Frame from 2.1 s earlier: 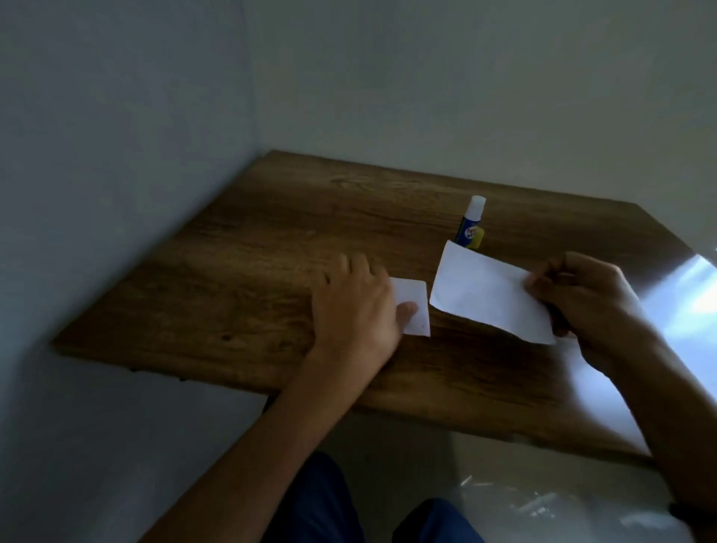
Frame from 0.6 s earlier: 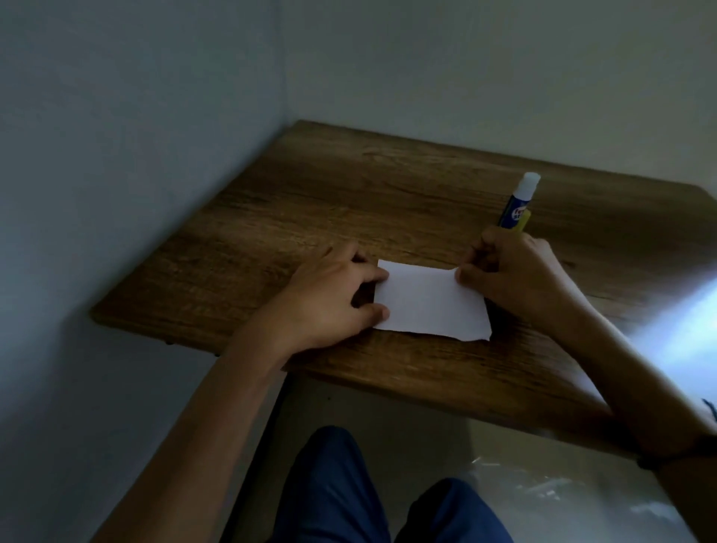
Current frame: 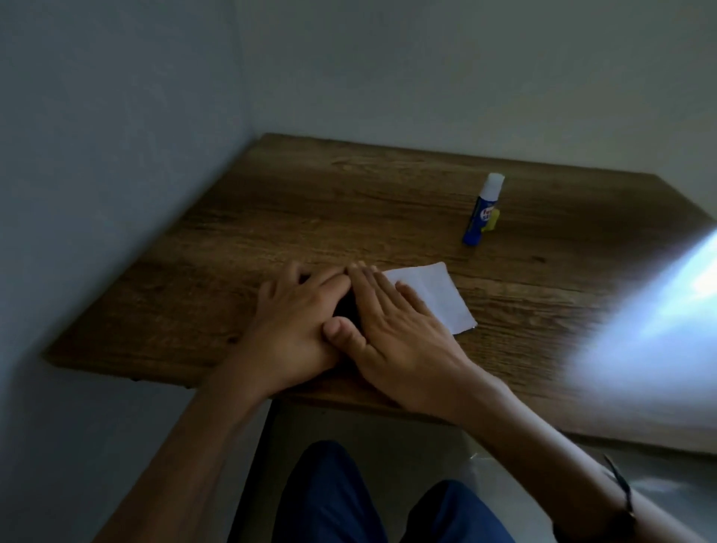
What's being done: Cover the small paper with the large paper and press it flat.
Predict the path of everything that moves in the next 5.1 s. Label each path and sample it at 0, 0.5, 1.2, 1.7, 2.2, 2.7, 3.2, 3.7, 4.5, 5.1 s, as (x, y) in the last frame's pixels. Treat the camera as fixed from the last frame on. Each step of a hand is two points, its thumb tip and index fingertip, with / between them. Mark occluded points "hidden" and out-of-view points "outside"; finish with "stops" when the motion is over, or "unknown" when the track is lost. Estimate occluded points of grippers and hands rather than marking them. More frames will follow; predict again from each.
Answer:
large white paper: (431, 296) (402, 303) (387, 283) (368, 273) (371, 270) (347, 253) (389, 277) (354, 257) (376, 273) (370, 277)
left hand: (369, 326)/(372, 272) (383, 327)/(373, 277) (383, 241)/(383, 231) (347, 235)/(353, 245) (397, 217)/(384, 245) (372, 203)/(372, 209) (382, 224)/(379, 237) (359, 200)/(362, 208) (383, 216)/(382, 231) (369, 223)/(374, 223)
right hand: (327, 321)/(345, 258) (410, 295)/(420, 252) (362, 245)/(376, 251) (381, 223)/(383, 233) (380, 206)/(380, 213) (378, 205)/(378, 216) (374, 201)/(369, 212) (375, 214)/(375, 221) (366, 204)/(365, 212) (372, 223)/(374, 235)

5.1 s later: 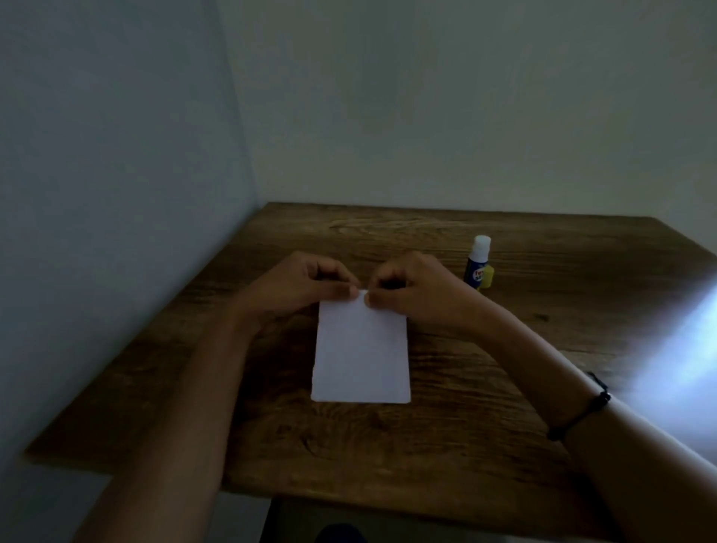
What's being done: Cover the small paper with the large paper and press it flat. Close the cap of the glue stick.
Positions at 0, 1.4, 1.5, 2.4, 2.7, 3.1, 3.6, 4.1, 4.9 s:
large white paper: (362, 348) (373, 342) (368, 346) (356, 367) (338, 319) (367, 344) (377, 340) (391, 338) (391, 338)
blue glue stick: (476, 264) (476, 264) (476, 264) (476, 264) (476, 264) (476, 264) (476, 264) (476, 264) (435, 242)
left hand: (358, 292)/(363, 292) (367, 299)/(360, 315) (364, 301)/(364, 312) (356, 288)/(359, 297) (321, 249)/(327, 254) (356, 290)/(362, 294) (345, 318)/(354, 319) (422, 286)/(425, 265) (439, 231)/(444, 223)
right hand: (361, 292)/(364, 304) (364, 283)/(368, 288) (358, 286)/(362, 290) (349, 310)/(365, 319) (372, 281)/(372, 292) (358, 286)/(356, 281) (393, 311)/(390, 306) (509, 255)/(511, 248) (450, 266)/(427, 264)

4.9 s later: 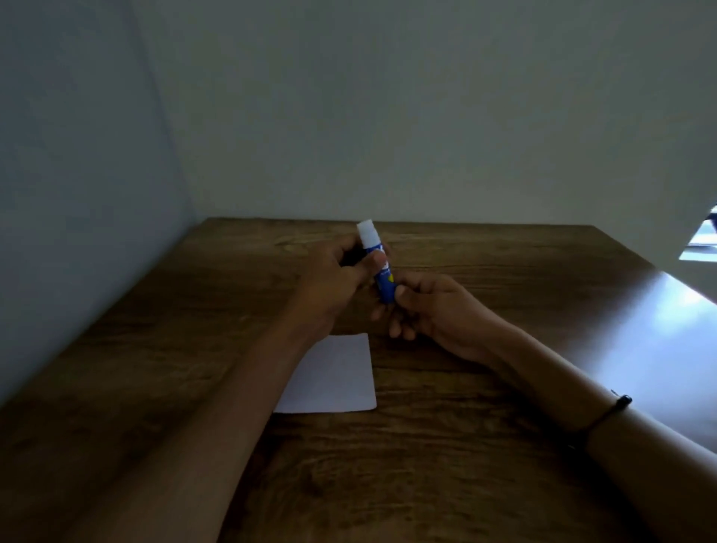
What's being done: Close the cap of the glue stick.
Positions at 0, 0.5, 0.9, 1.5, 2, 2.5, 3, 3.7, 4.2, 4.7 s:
right hand: (396, 287)/(371, 286) (386, 293)/(367, 297) (382, 298)/(371, 293) (385, 291)/(366, 291) (382, 301)/(374, 293) (381, 304)/(374, 292) (386, 297)/(370, 295) (386, 297)/(372, 296) (383, 300)/(371, 288) (384, 303)/(372, 296)

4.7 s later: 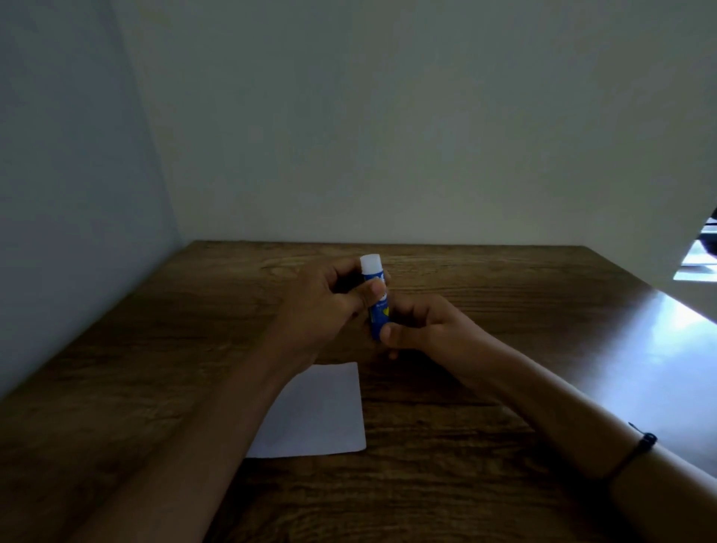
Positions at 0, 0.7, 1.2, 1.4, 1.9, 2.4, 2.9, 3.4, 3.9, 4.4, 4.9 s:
blue glue stick: (376, 297) (377, 296) (378, 293) (379, 297) (378, 293) (375, 294) (376, 294) (384, 307) (388, 324) (388, 316) (407, 329)
yellow glue stick cap: hidden hidden hidden hidden hidden hidden (425, 325) (428, 324) (405, 281) (402, 302) (412, 289)
left hand: (384, 276)/(391, 268) (387, 278)/(393, 268) (387, 277)/(395, 271) (387, 280)/(396, 272) (386, 277)/(395, 270) (383, 276)/(392, 270) (386, 276)/(389, 262) (403, 294)/(402, 273) (416, 315)/(415, 297) (416, 319)/(406, 302) (416, 312)/(426, 307)
right hand: (376, 329)/(363, 321) (376, 333)/(364, 323) (374, 334)/(362, 321) (377, 332)/(363, 324) (373, 332)/(363, 314) (379, 323)/(362, 323) (397, 289)/(392, 299) (424, 314)/(408, 304) (413, 276)/(397, 257) (402, 295)/(398, 286) (396, 295)/(396, 278)

